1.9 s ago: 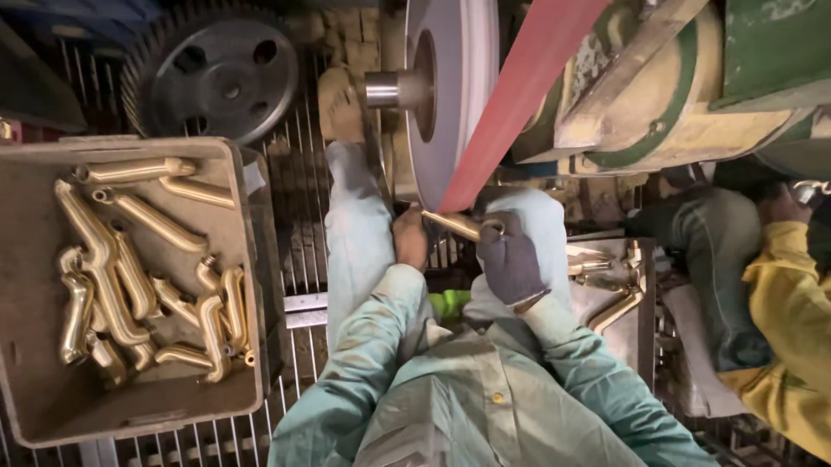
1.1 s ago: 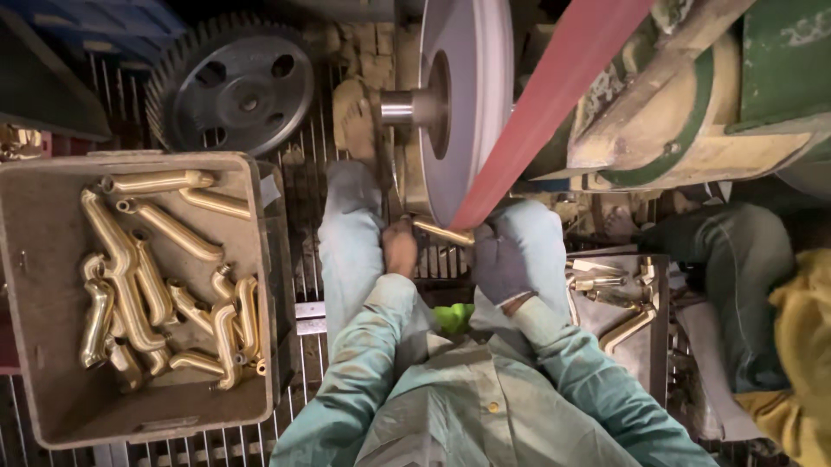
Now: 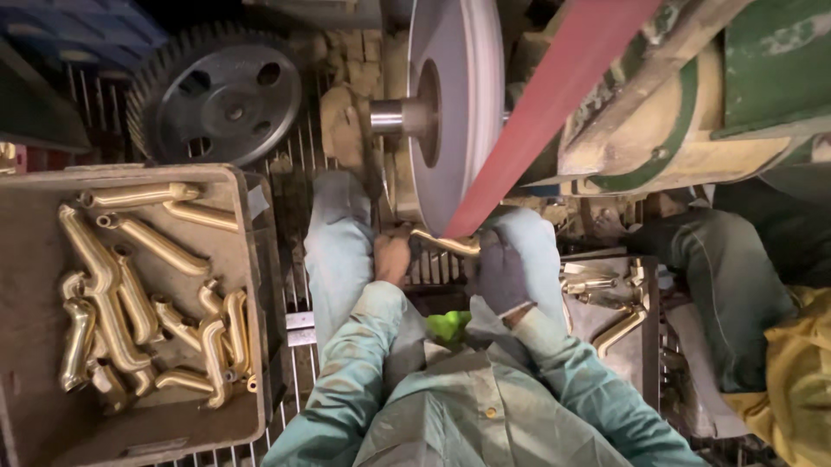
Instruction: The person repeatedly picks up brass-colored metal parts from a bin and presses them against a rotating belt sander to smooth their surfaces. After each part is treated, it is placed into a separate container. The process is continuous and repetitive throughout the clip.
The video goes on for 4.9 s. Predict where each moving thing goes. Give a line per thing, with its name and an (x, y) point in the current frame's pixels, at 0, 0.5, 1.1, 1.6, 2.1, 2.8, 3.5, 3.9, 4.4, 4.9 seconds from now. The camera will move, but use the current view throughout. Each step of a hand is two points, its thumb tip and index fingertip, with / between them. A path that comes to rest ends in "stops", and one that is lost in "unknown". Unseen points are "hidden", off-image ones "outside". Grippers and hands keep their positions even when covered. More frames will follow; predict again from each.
bent brass spout: (449, 244) (452, 242) (454, 237) (455, 238) (448, 239) (453, 240) (445, 236) (454, 244) (454, 307) (451, 312)
dark gray rag: (415, 244) (414, 247) (416, 243) (411, 245) (406, 244) (410, 244) (408, 240) (410, 247) (409, 290) (320, 295)
left hand: (406, 221)/(408, 222) (408, 223)/(412, 223) (407, 223)/(412, 226) (406, 220)/(413, 222) (399, 221)/(403, 221) (402, 221)/(410, 225) (398, 217)/(404, 220) (400, 223)/(410, 229) (408, 254)/(433, 251) (341, 280)/(337, 271)
right hand: (487, 232)/(474, 248) (494, 234)/(475, 247) (500, 233)/(482, 245) (499, 228)/(477, 248) (490, 225)/(465, 244) (493, 228)/(468, 250) (488, 225)/(463, 249) (507, 247)/(484, 265) (482, 377)/(457, 338) (468, 380)/(460, 329)

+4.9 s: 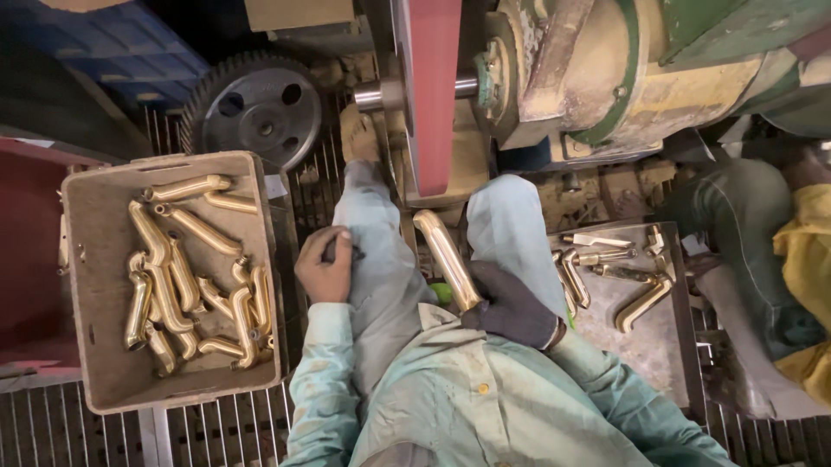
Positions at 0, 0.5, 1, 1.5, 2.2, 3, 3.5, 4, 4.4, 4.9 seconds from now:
bent brass spout: (447, 258) (444, 258) (452, 255) (441, 221) (446, 236) (438, 232) (438, 218) (443, 228) (442, 239) (446, 223)
dark gray rag: (332, 250) (370, 254) (418, 252) (409, 238) (418, 230) (422, 234) (417, 239) (421, 230) (422, 240) (425, 235)
left hand: (349, 236)/(348, 231) (385, 252)/(374, 231) (415, 219)/(431, 222) (414, 229)/(420, 215) (424, 222)/(427, 215) (420, 214)/(421, 216) (410, 222)/(419, 213) (416, 218)/(422, 216) (413, 220)/(420, 221) (411, 218)/(420, 214)
right hand: (465, 320)/(458, 276) (460, 323)/(452, 277) (456, 307)/(447, 271) (451, 236)/(451, 211) (444, 276)/(444, 262) (436, 264)/(437, 271) (442, 243)/(444, 216) (444, 268)/(447, 266) (442, 263)/(449, 263) (457, 251)/(462, 244)

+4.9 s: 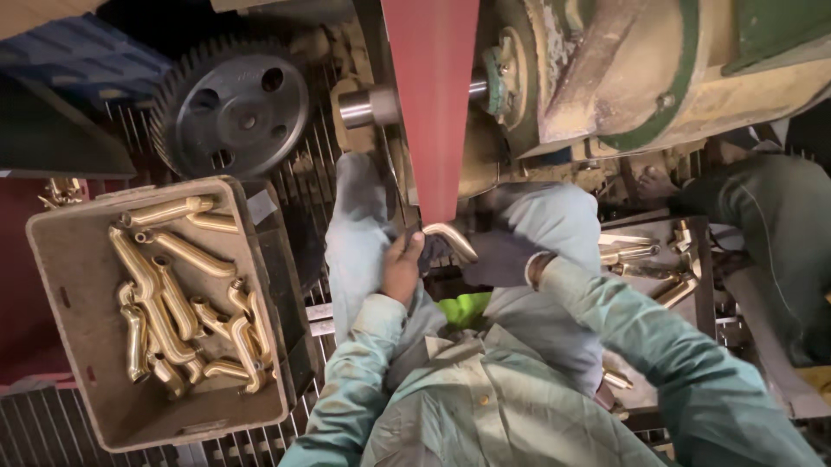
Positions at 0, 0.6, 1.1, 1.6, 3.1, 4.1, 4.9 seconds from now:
bent brass spout: (454, 239) (452, 234) (465, 231) (455, 230) (461, 219) (460, 234) (464, 296)
left hand: (417, 234)/(426, 227) (413, 235)/(429, 236) (415, 220)/(426, 226) (411, 222)/(426, 237) (416, 218)/(428, 232) (411, 227)/(417, 236) (428, 232)/(447, 239)
right hand: (468, 272)/(472, 262) (475, 250)/(479, 229) (468, 256)/(483, 260) (480, 232)/(482, 219) (484, 239)/(481, 220) (481, 260)/(483, 237) (479, 374)/(453, 315)

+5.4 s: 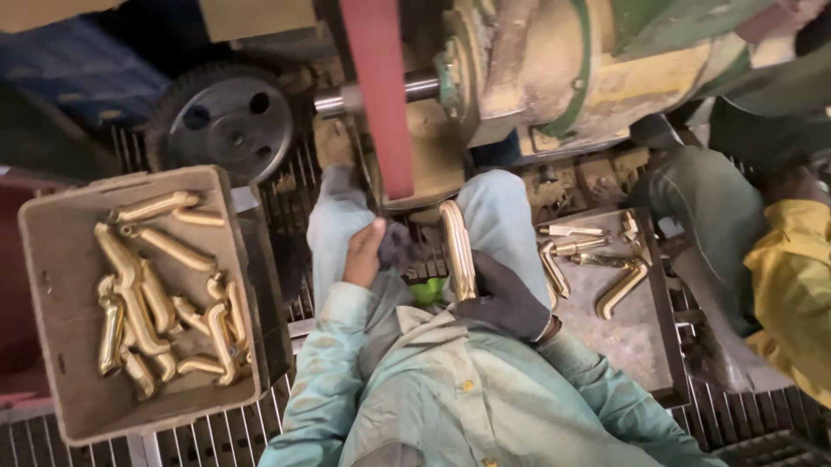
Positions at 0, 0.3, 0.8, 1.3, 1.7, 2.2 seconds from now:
bent brass spout: (458, 250) (507, 241) (583, 264) (574, 270) stops
dark gray rag: (396, 245) (380, 251) (377, 249) (379, 250) (382, 247) (351, 242)
left hand: (377, 223)/(396, 233) (358, 227)/(381, 233) (358, 225)/(380, 230) (364, 227)/(383, 230) (384, 245)/(390, 226) (365, 245)/(360, 227)
right hand: (459, 311)/(450, 263) (505, 283)/(496, 259) (574, 276)/(570, 274) (574, 299)/(584, 289) (549, 255)/(550, 245) (441, 263)/(432, 247)

